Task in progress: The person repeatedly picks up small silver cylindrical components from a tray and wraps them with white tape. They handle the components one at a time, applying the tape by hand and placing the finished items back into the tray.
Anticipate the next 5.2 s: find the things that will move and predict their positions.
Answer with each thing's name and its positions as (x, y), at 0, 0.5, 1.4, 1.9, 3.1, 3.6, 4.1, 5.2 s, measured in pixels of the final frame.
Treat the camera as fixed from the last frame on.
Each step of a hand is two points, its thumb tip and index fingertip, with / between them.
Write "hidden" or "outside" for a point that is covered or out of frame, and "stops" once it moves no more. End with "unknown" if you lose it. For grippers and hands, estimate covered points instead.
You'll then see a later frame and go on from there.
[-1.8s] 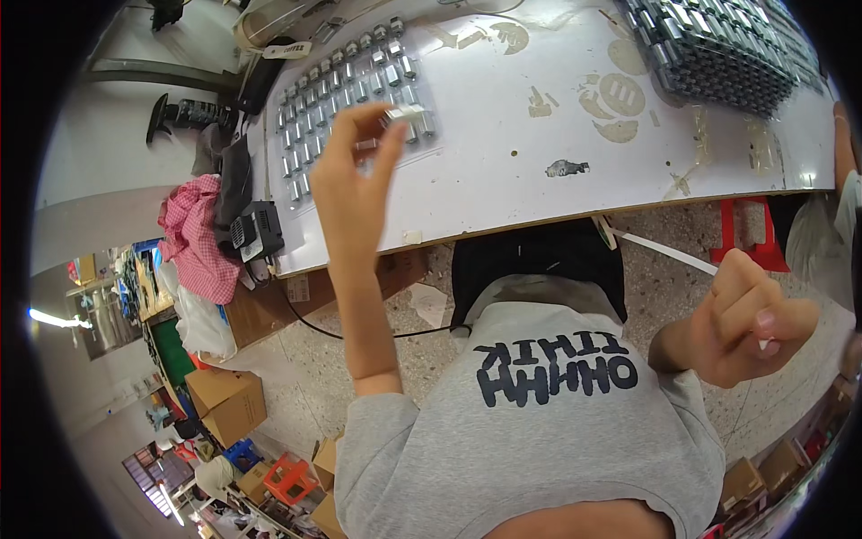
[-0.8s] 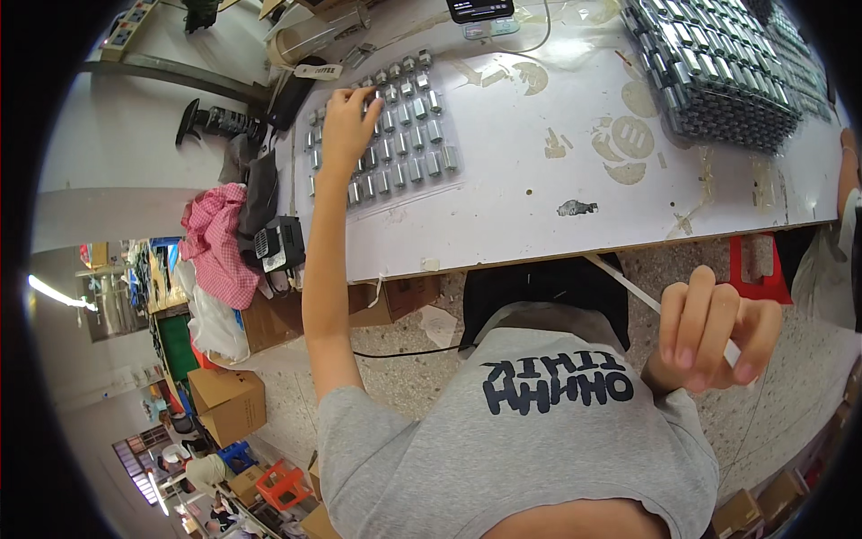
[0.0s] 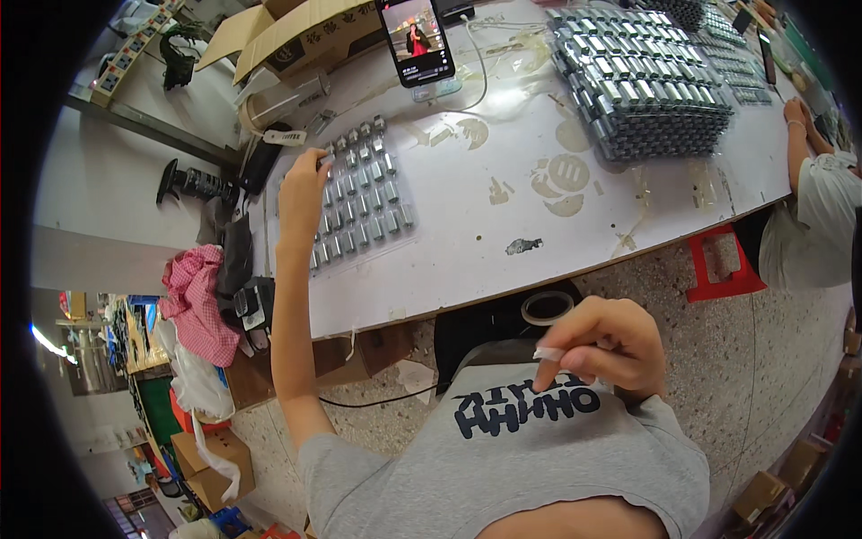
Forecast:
white tape roll: (548, 307) (558, 290) (562, 305) (565, 315) hidden hidden hidden hidden
small silver cylindrical motor: (326, 159) (410, 59) (465, 217) (492, 296) (500, 288) (493, 302) (520, 265) (513, 286)
left hand: (327, 163)/(322, 156) (415, 57)/(409, 57) (456, 228)/(468, 184) (490, 318)/(472, 246) (503, 309)/(475, 262) (507, 327)/(476, 259) (514, 298)/(492, 244) (537, 306)/(500, 264)
right hand: (566, 364)/(542, 341) (585, 371)/(575, 364) (522, 269)/(521, 273) (508, 321)/(528, 316) (496, 308)/(522, 300) (513, 303)/(520, 299) (513, 290)/(544, 292) (541, 304)/(547, 314)

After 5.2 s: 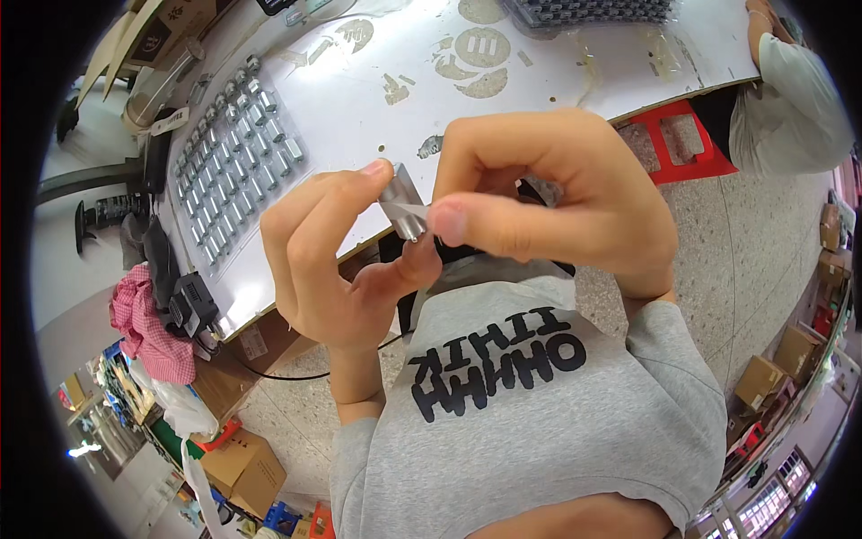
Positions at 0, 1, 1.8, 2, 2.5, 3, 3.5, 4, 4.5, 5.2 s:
small silver cylindrical motor: (403, 202) (401, 219) (425, 170) (439, 168) (433, 203) (412, 217) (416, 221) (393, 194) (424, 192) (429, 204)
left hand: (452, 222)/(371, 174) (455, 242)/(373, 177) (447, 212)/(386, 140) (436, 208)/(413, 143) (468, 238)/(404, 158) (456, 257)/(383, 174) (473, 272)/(377, 165) (365, 244)/(384, 138) (442, 219)/(411, 159) (428, 224)/(418, 166)
right hand: (445, 221)/(464, 233) (445, 215)/(480, 222) (429, 191)/(444, 193) (429, 182)/(455, 189) (480, 201)/(474, 206) (473, 212)/(472, 212) (464, 211)/(459, 216) (415, 199)/(426, 222) (441, 193)/(455, 217) (473, 200)/(476, 202)

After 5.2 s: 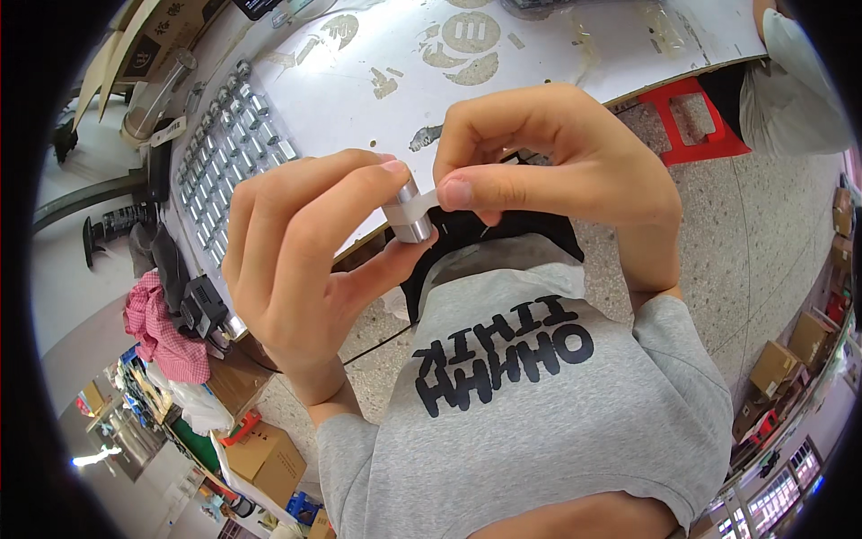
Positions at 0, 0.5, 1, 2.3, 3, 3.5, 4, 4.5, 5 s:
small silver cylindrical motor: (405, 208) (385, 244) (413, 170) (406, 240) (409, 246) (408, 239) (439, 194) (411, 227) (313, 179)
left hand: (411, 226)/(385, 171) (451, 315)/(344, 199) (452, 208)/(387, 137) (412, 243)/(365, 201) (464, 261)/(380, 208) (471, 271)/(376, 197) (452, 227)/(413, 172) (412, 243)/(408, 196) (319, 190)/(326, 158)
right hand: (448, 201)/(457, 201) (417, 236)/(428, 236) (427, 182)/(442, 184) (475, 292)/(492, 267) (449, 255)/(461, 232) (434, 241)/(449, 230) (469, 207)/(465, 194) (453, 240)/(434, 233) (432, 269)/(436, 255)

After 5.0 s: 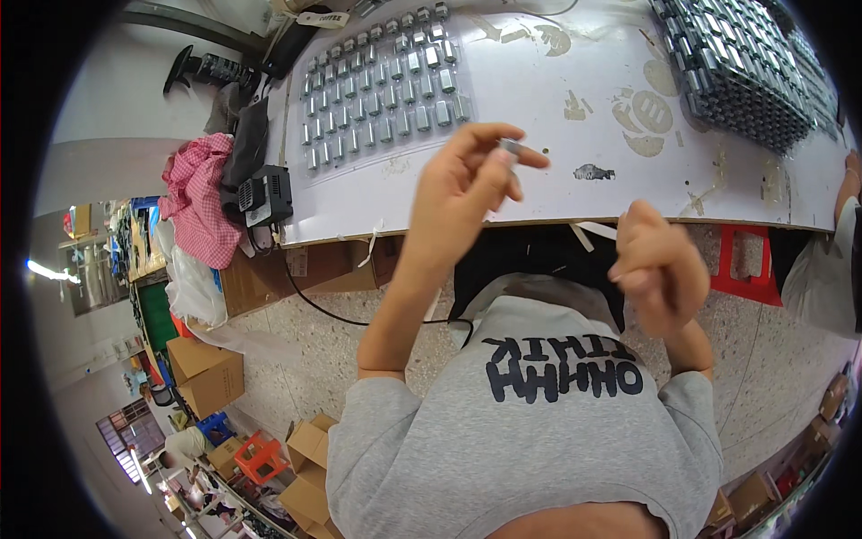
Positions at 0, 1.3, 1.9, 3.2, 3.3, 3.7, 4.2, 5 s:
white tape roll: (582, 237) (591, 216) (599, 211) (578, 220) (588, 226) (601, 223) (583, 235) hidden
small silver cylindrical motor: (509, 150) (374, 37) (371, 53) hidden hidden hidden hidden hidden
small silver cylindrical motor: hidden hidden hidden (355, 59) (356, 57) (350, 63) (553, 179) (581, 221)
left hand: (514, 162)/(527, 140) (379, 43)/(373, 36) (380, 60)/(374, 49) (366, 64)/(355, 53) (369, 60)/(358, 50) (361, 65)/(352, 54) (559, 211)/(541, 136) (584, 251)/(594, 176)
right hand: (611, 278)/(616, 270) (718, 321)/(695, 322) (701, 293)/(688, 295) (627, 287)/(613, 279) (635, 271)/(624, 269) (671, 246)/(664, 252) (598, 226)/(597, 218) (594, 243)/(619, 243)

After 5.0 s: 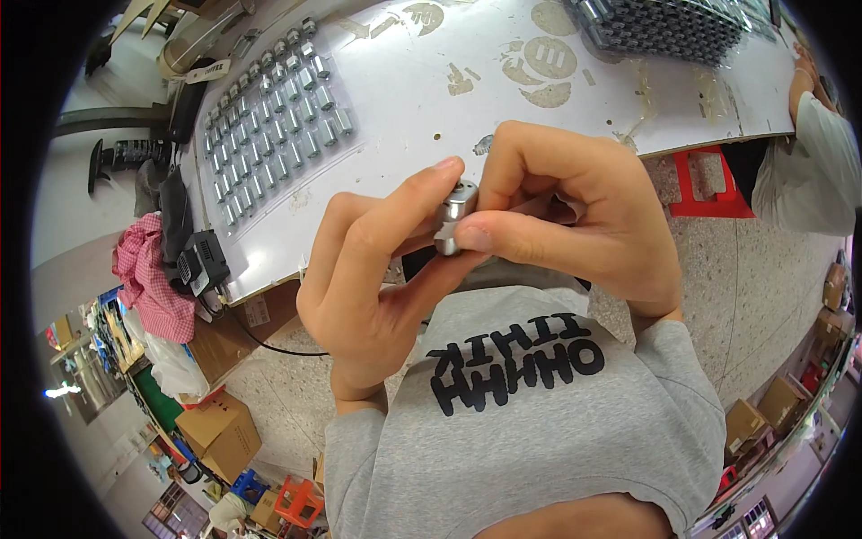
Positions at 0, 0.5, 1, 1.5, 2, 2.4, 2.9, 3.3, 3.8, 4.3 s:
white tape roll: hidden hidden (554, 184) (568, 196) (581, 207) (591, 215) (586, 192) (605, 196) (599, 186) (580, 196)
small silver cylindrical motor: (455, 217) (444, 203) (448, 198) (488, 197) (497, 224) (497, 238) (517, 199) (511, 203) (528, 200) (512, 177)
left hand: (479, 243)/(444, 164) (482, 237)/(435, 151) (460, 234)/(446, 151) (509, 222)/(484, 132) (508, 271)/(467, 158) (485, 283)/(465, 149) (524, 232)/(513, 144) (531, 256)/(478, 148) (556, 241)/(506, 140) (517, 200)/(488, 125)
right hand: (469, 242)/(505, 230) (488, 210)/(492, 221) (482, 216)/(485, 219) (484, 200)/(494, 198) (546, 230)/(547, 235) (523, 249)/(535, 241) (524, 209)/(523, 209) (567, 219)/(545, 224) (537, 211)/(549, 202) (545, 217)/(538, 205)

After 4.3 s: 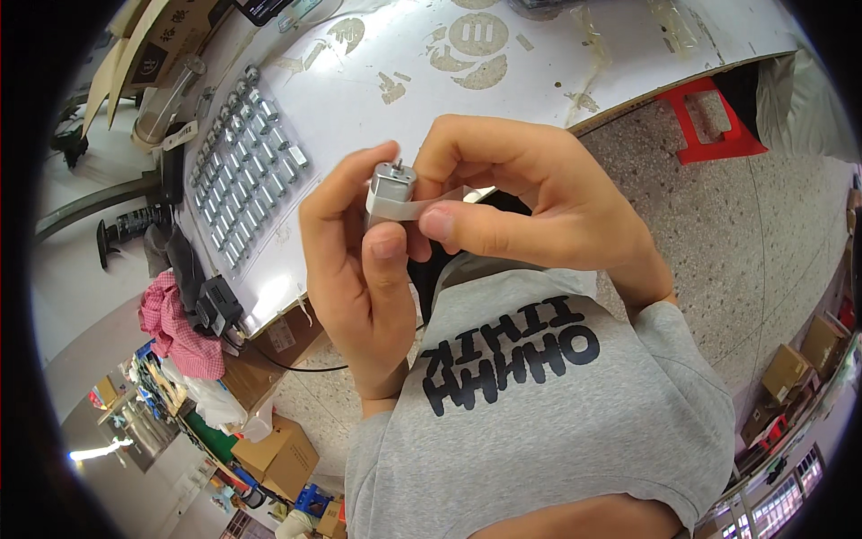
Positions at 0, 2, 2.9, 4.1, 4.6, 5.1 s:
white tape roll: (478, 194) (429, 211) (410, 215) (459, 180) (408, 225) (408, 225)
small silver cylindrical motor: (391, 199) (400, 184) (219, 155) hidden hidden hidden
left hand: (382, 229)/(367, 150) (381, 178)/(410, 167) (224, 157)/(217, 147) (238, 11)/outside (214, 164)/(211, 157) (218, 172)/(212, 160)
right hand: (435, 231)/(433, 217) (443, 233)/(434, 236) (520, 244)/(503, 256) (501, 168)/(448, 129) (467, 208)/(462, 221) (468, 207)/(459, 212)

